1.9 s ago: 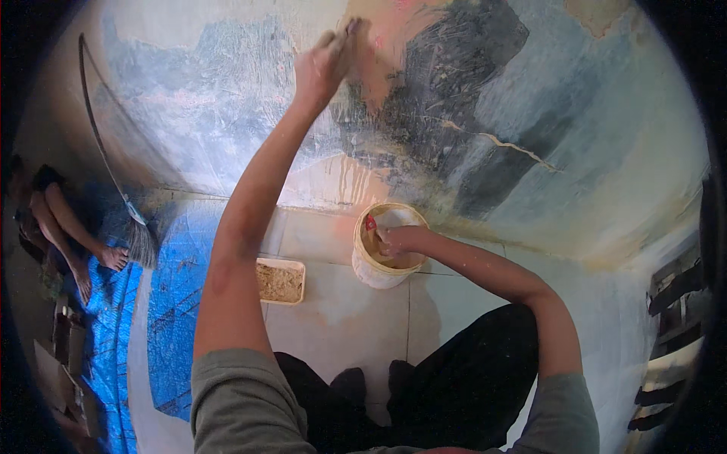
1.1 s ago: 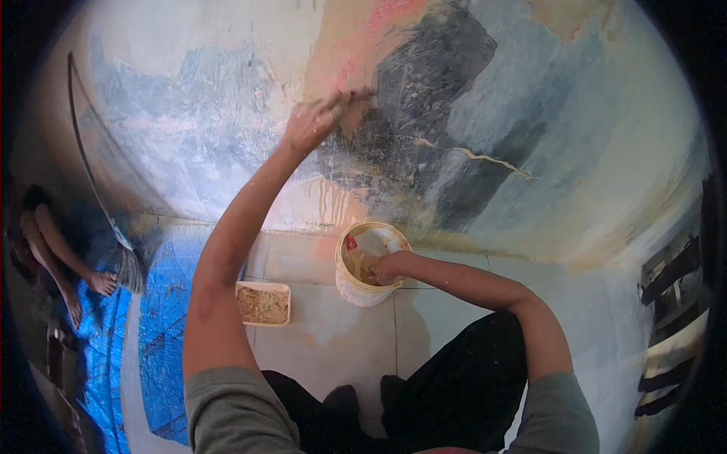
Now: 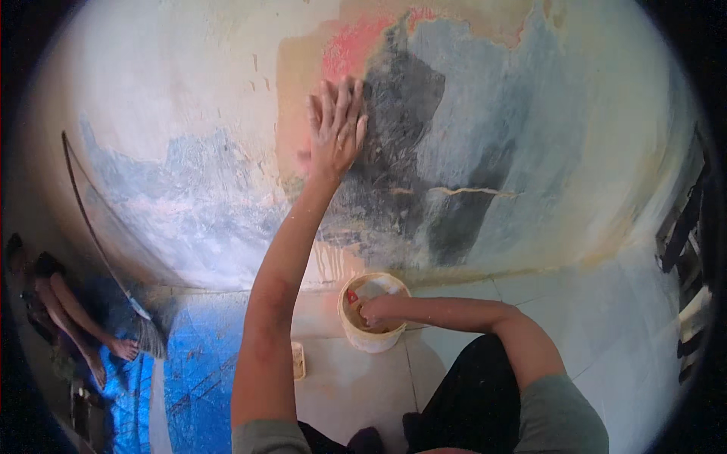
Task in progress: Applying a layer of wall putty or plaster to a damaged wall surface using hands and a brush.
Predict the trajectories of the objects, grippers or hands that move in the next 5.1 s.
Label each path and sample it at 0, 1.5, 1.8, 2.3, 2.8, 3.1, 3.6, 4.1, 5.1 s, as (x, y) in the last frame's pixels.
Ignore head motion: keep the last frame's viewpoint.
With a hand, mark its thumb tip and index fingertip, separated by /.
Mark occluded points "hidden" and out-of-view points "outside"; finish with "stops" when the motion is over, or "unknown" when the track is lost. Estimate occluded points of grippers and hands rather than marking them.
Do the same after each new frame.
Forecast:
small flat brown sanding pad: (336, 85) (346, 246) (332, 131) (357, 137) (350, 91) (341, 60) (315, 90) (320, 111) (325, 157)
left hand: (365, 112)/(356, 77) (337, 258)/(341, 245) (332, 153)/(329, 144) (359, 145)/(358, 142) (290, 127)/(293, 106) (249, 129)/(237, 103) (284, 229)/(268, 200) (290, 219)/(265, 198) (295, 218)/(264, 195)
right hand: (373, 326)/(375, 321) (364, 322)/(362, 314) (369, 327)/(375, 322) (368, 190)/(371, 182) (369, 108)/(372, 97) (359, 80)/(347, 70) (344, 105)/(335, 100) (353, 107)/(348, 104) (350, 128)/(336, 128)

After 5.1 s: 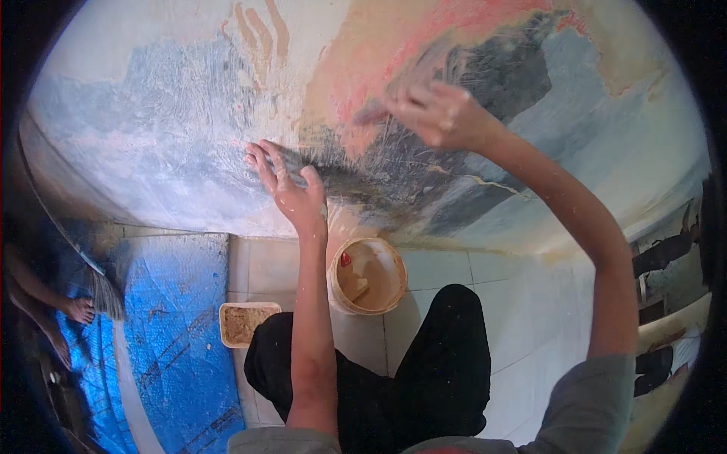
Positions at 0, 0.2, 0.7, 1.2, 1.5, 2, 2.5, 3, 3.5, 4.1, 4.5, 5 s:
small flat brown sanding pad: (377, 111) (390, 62) (384, 35) (355, 131) (347, 118) (359, 137) (402, 46) (352, 136) (377, 68) (371, 77) (349, 127) (356, 174)
right hand: (423, 87)/(409, 81) (420, 89)/(400, 80) (415, 85)/(404, 73) (382, 120)/(358, 116) (381, 121)/(360, 115) (398, 113)/(383, 110) (422, 83)/(414, 70) (388, 121)/(375, 117) (402, 107)/(389, 101) (398, 103)/(389, 93) (396, 100)/(380, 91) (373, 188)/(374, 178)

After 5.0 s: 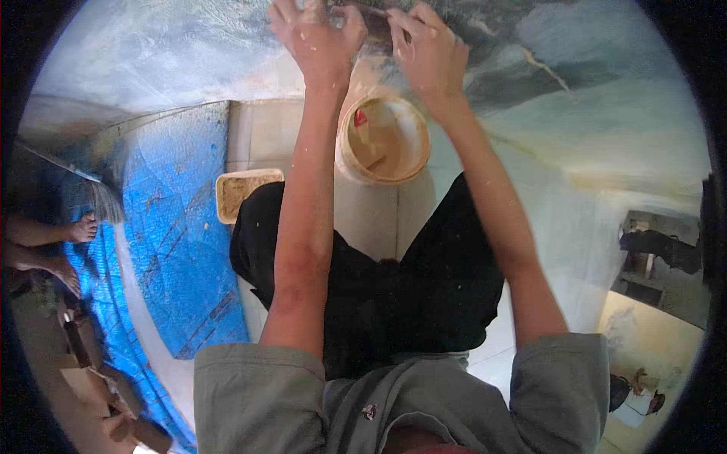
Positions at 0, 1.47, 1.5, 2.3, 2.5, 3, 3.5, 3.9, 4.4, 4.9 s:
wide paintbrush with red-tipped handle: (367, 143) (371, 148) (374, 148) (418, 112) (420, 108) (430, 74) (588, 0) hidden outside hidden
small flat brown sanding pad: (375, 11) (366, 91) (367, 91) (396, 97) (402, 92) (401, 70) (369, 91) (453, 136) (450, 140) (447, 145)
left hand: outside (359, 89)/(349, 91) (360, 89)/(350, 90) (390, 117)/(389, 106) (408, 124)/(414, 102) (399, 107)/(390, 87) (361, 114)/(357, 104) (433, 153)/(436, 132) (423, 156)/(431, 133) (425, 174)/(433, 144)
right hand: (398, 32)/(399, 22) (366, 134)/(369, 127) (369, 133)/(371, 125) (421, 117)/(425, 118) (423, 110)/(429, 111) (417, 89)/(412, 87) (556, 55)/(561, 32) unknown

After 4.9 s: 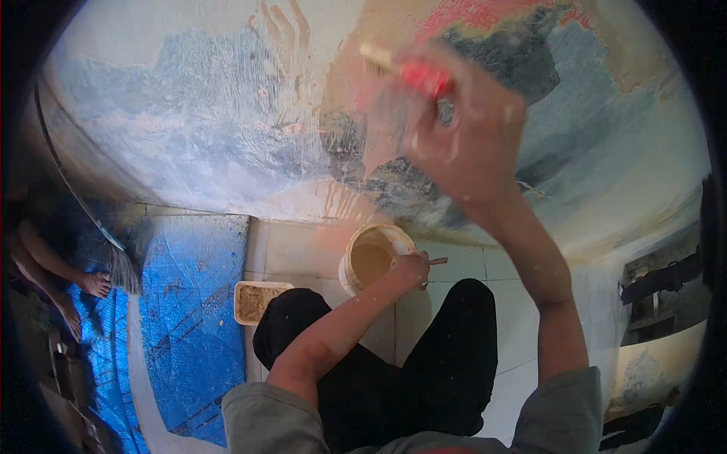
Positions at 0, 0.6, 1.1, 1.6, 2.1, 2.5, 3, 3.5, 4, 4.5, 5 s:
wide paintbrush with red-tipped handle: (395, 66) (364, 122) (367, 190) (540, 73) (402, 192) (424, 161) (373, 185) (349, 196) (427, 62) (326, 179) (363, 144)
small flat brown sanding pad: (435, 261) (428, 258) (429, 257) (431, 257) (434, 253) (436, 251) (433, 250) (430, 250) stops
left hand: (417, 288)/(423, 262) (416, 282)/(418, 257) (413, 283)/(416, 260) (416, 278)/(413, 253) (420, 269)/(422, 251) (421, 271)/(429, 252) (416, 271)/(420, 254) (413, 267)/(416, 251) (414, 277)/(425, 243) (412, 274)/(423, 240) (414, 277)/(414, 244)
right hand: (423, 96)/(406, 54) (355, 160)/(350, 144) (370, 219)/(362, 193) (521, 71)/(526, 52) (404, 221)/(400, 205) (432, 186)/(436, 172) (367, 214)/(362, 203) (362, 205)/(352, 188) (426, 90)/(439, 69) (320, 208)/(314, 206) (378, 158)/(372, 137)

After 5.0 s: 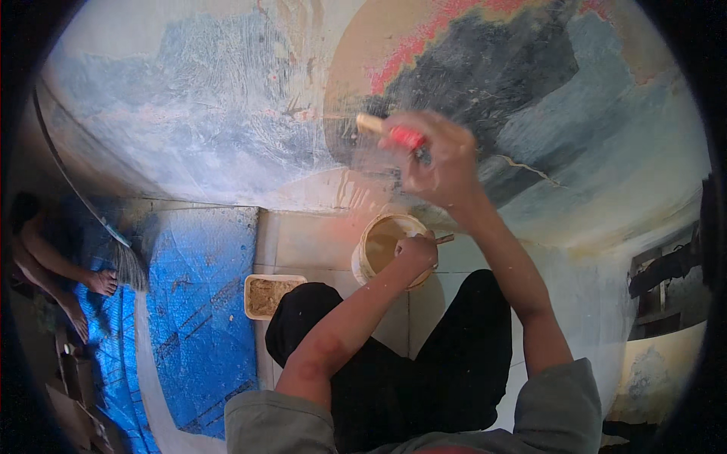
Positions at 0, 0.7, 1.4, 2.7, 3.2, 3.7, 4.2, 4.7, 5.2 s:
wide paintbrush with red-tipped handle: (383, 128) (388, 97) (365, 131) (439, 168) (399, 244) (391, 257) stops
small flat brown sanding pad: (442, 239) (441, 241) (436, 238) hidden (381, 200) (392, 198) (394, 222) hidden hidden
left hand: (429, 268)/(428, 235) (426, 268)/(430, 240) (427, 260)/(427, 244) (422, 241)/(422, 235) (374, 212)/(362, 213) (393, 208)/(385, 210) (387, 221)/(379, 219) (404, 242)/(395, 224) (402, 249)/(390, 230)
right hand: (398, 144)/(393, 121) (369, 134)/(368, 131) (387, 164)/(372, 139) (442, 146)/(449, 148) (407, 232)/(404, 227) (398, 198)/(397, 202) (399, 221)/(398, 223) (390, 262)/(389, 258) (394, 256)/(393, 254)

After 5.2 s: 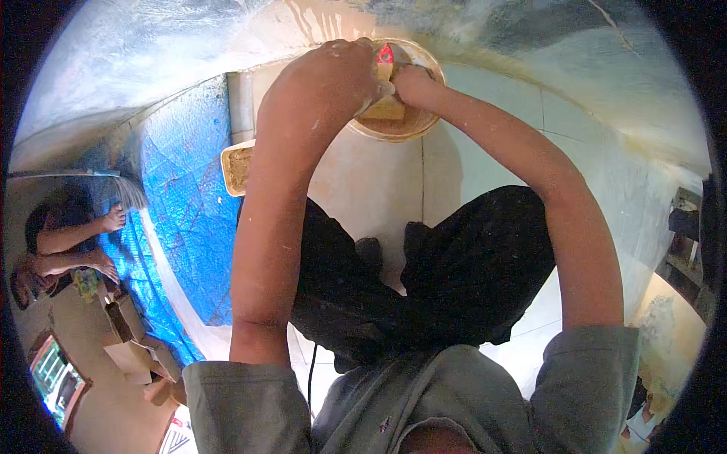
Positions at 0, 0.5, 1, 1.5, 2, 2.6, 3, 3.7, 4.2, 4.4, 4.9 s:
small flat brown sanding pad: hidden hidden hidden (408, 54) (405, 37) (394, 10) (400, 5) hidden hidden hidden hidden
left hand: (377, 83)/(359, 57) (370, 80)/(364, 49) (373, 65)/(372, 61) (391, 70)/(394, 61) (413, 55)/(411, 41) (412, 17)/(417, 9) (396, 9)/(406, 4) outside outside outside outside
right hand: (400, 95)/(400, 92) (399, 98)/(401, 94) (377, 94)/(374, 82) (428, 68)/(435, 58) (432, 58)/(440, 48) (404, 10)/(407, 5) (386, 5)/outside unknown

